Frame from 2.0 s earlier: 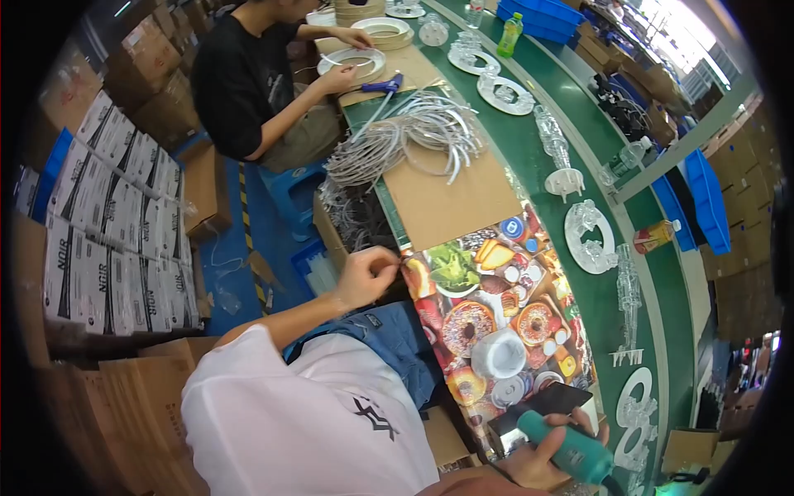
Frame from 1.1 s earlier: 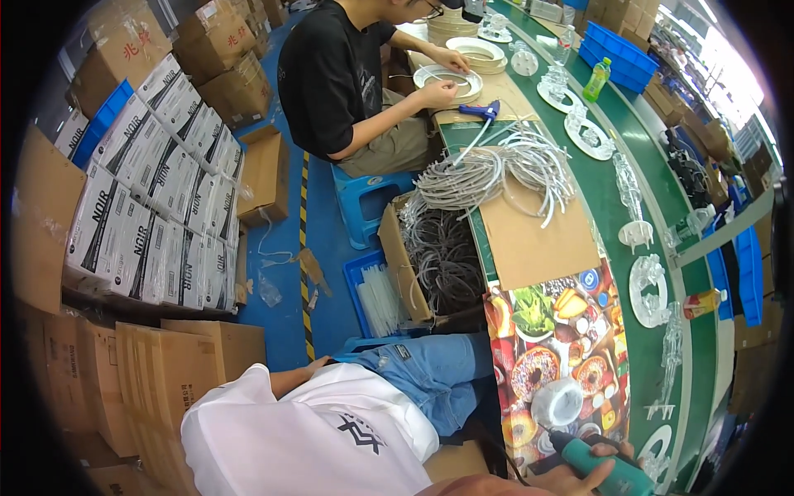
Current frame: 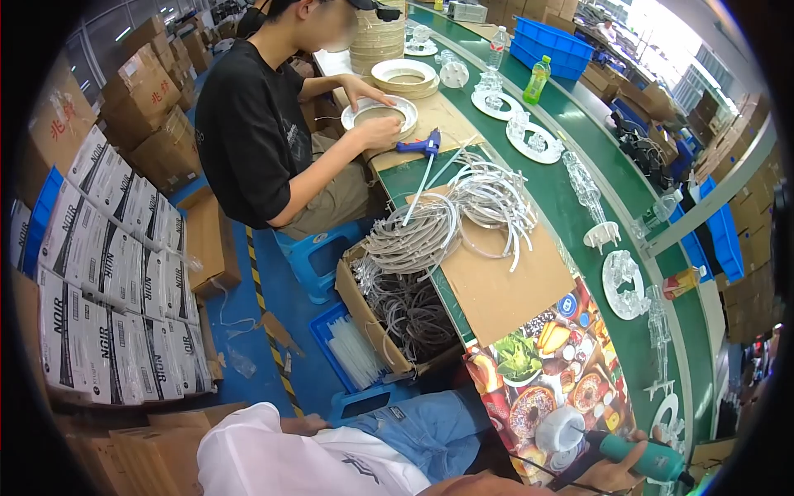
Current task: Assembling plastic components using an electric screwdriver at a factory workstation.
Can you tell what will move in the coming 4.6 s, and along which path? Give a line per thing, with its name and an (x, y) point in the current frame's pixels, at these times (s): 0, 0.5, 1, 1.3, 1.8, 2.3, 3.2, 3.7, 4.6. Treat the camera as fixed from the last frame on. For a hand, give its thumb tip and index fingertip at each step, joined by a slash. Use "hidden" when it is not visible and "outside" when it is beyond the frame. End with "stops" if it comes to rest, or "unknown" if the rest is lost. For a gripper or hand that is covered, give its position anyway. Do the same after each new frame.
teal electric screwdriver: (639, 455) (642, 463) (644, 467) (644, 469) (648, 464) (648, 465) (646, 468) (642, 473) (636, 481)
left hand: (333, 415)/(329, 415) (420, 371)/(425, 365) (527, 353)/(539, 342) (519, 335)/(532, 317) (506, 329)/(512, 308) (506, 329)/(509, 310) (504, 327)/(507, 313) (503, 326)/(505, 312) (498, 322)/(502, 308)
right hand: (646, 442)/(652, 442) (639, 447)/(662, 441) (624, 454)/(650, 444) (621, 454)/(650, 443) (623, 450)/(655, 437) (627, 446)/(654, 437) (621, 449)/(648, 433) (625, 456)/(651, 439) (627, 475)/(650, 455)

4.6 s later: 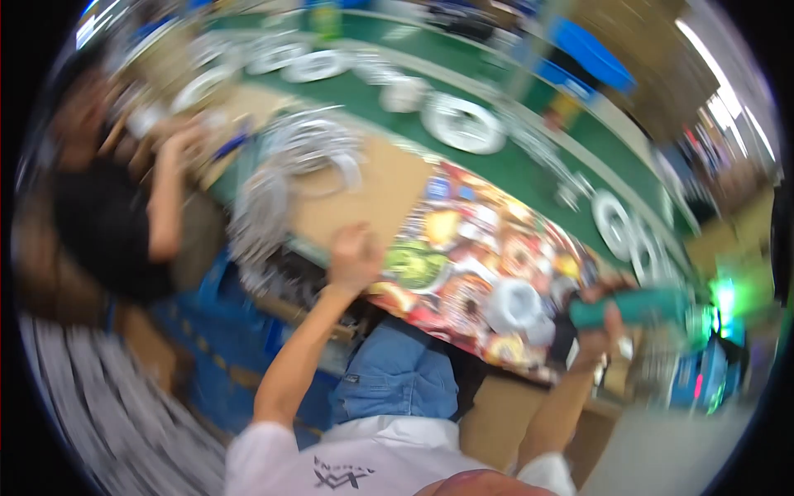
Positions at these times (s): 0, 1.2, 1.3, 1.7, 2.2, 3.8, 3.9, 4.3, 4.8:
teal electric screwdriver: (627, 309) (631, 265) (635, 272) (626, 277) (619, 273) (620, 269) (619, 268) (617, 263) (621, 250)
right hand: (609, 309)/(622, 275) (552, 292)/(571, 255) (551, 294)/(583, 253) (551, 292)/(596, 252) (539, 299)/(576, 249) (536, 290)/(546, 278) (540, 287)/(549, 277) (537, 284)/(542, 274) (546, 260)/(550, 256)

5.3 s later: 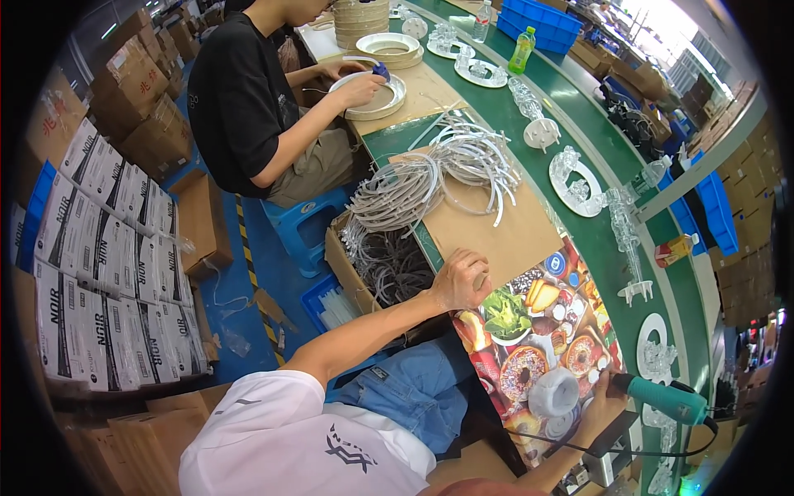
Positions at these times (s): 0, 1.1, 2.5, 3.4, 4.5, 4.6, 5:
teal electric screwdriver: (665, 398) (657, 421) stops
left hand: (487, 279)/(484, 272) (486, 277)/(484, 271) (484, 279)/(482, 272) (472, 265)/(472, 258) (476, 281)/(478, 270) stops
right hand: (609, 374)/(611, 371) (602, 406)/(621, 399) (596, 433)/(623, 429) (654, 452)/(671, 439) (662, 415)/(675, 395) (655, 417)/(673, 400) (676, 412)/(692, 407)

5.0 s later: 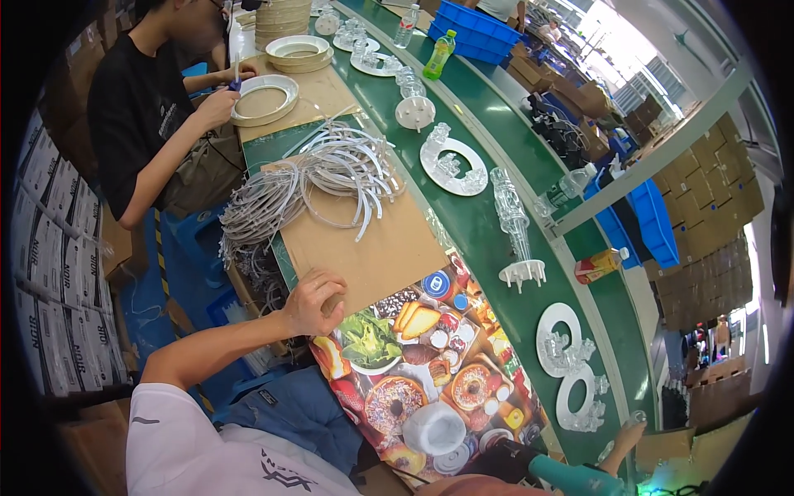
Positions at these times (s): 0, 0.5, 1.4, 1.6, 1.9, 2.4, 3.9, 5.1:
clear plastic column: (636, 424) outside outside outside outside (334, 456) (332, 470) outside
left hand: (339, 304)/(341, 293) (331, 338)/(333, 325) (312, 462)/(327, 447) (314, 459)/(324, 447) (309, 451)/(319, 438) (267, 355)/(300, 356) (327, 474)/(352, 446) outside

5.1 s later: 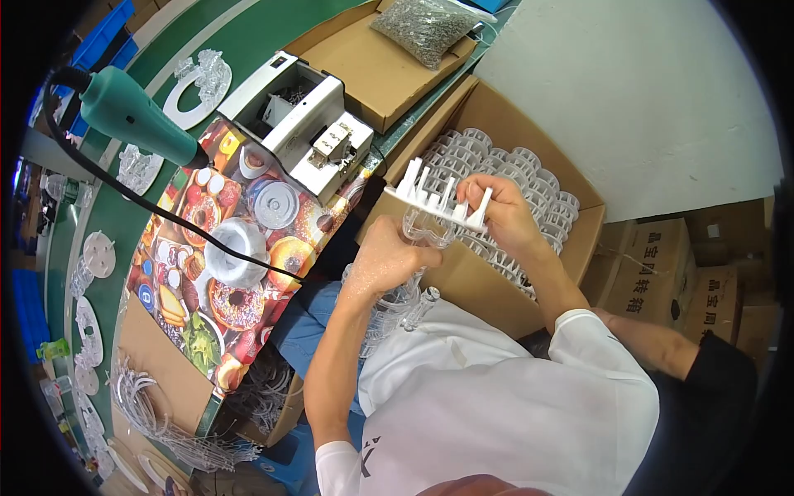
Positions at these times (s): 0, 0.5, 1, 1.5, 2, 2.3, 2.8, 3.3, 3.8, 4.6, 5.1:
teal electric screwdriver: (139, 118) (139, 118) (139, 118) (215, 118) (389, 50) (369, 63) (384, 49) hidden hidden hidden hidden
clear plastic column: (397, 291) (383, 312) (293, 344) (164, 377) (181, 263) (187, 262) (217, 263) (229, 289) (227, 294) (248, 269) (237, 275)
white plastic disc with pegs: (437, 206) (406, 239) (244, 385) hidden (101, 290) (103, 295) (133, 265) (159, 236) (162, 234) (184, 209) (164, 226)
small metal screw: hidden hidden hidden hidden hidden hidden (293, 212) hidden hidden hidden (155, 184)
left hand: (434, 256)/(430, 249) (425, 262)/(416, 228) (263, 369)/(263, 300) (125, 408)/(106, 370) (151, 244)/(145, 228) (156, 250)/(143, 231) (177, 241)/(154, 219) (217, 226)/(151, 193) (223, 220)/(143, 202) (215, 207)/(170, 182) (212, 212)/(169, 189)
right hand: (470, 183)/(462, 203) (452, 205)/(441, 201) (190, 162)/(157, 63) (202, 173)/(178, 111) (342, 78)/(355, 4) (327, 90)/(339, 26) (334, 56)/outside unknown

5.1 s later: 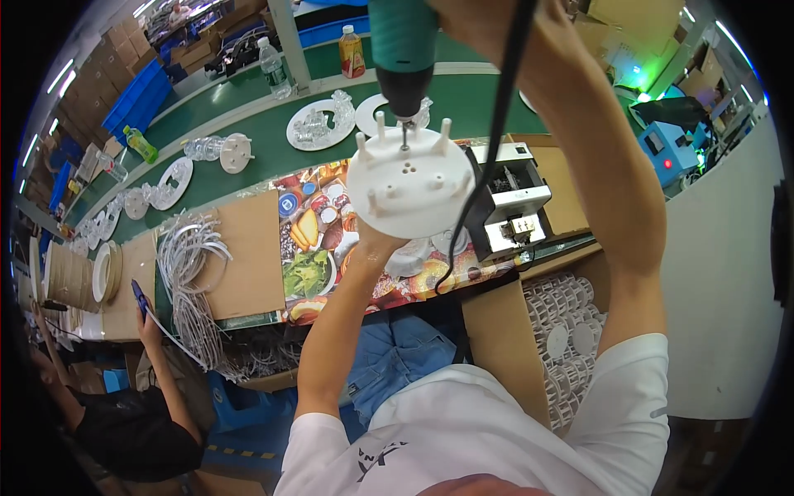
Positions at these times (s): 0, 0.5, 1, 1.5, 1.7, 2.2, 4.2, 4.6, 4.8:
teal electric screwdriver: (403, 43) (632, 218) (595, 215) (635, 208) (673, 177) (604, 38) (562, 32) (584, 37) (571, 28)
clear plastic column: (406, 254) (412, 235) (438, 230) (412, 241) (415, 252) (410, 257) (413, 258) (406, 261) (404, 264)
white plastic disc with pegs: (409, 181) (401, 168) (388, 189) (384, 177) (413, 179) (424, 184) (442, 181) stops
small metal screw: (404, 148) (394, 131) (374, 146) (376, 135) (407, 144) (420, 150) (440, 147) stops
small metal screw: hidden hidden hidden (522, 248) (532, 220) (453, 182) (463, 185) (453, 183) (450, 181)
left hand: (424, 202)/(414, 161) (408, 197)/(393, 154) (436, 190)/(418, 154) (387, 200)/(371, 155) (427, 209)/(391, 154) (435, 215)/(393, 162) (451, 214)/(412, 153) (476, 197)/(482, 144) (454, 204)/(440, 144)

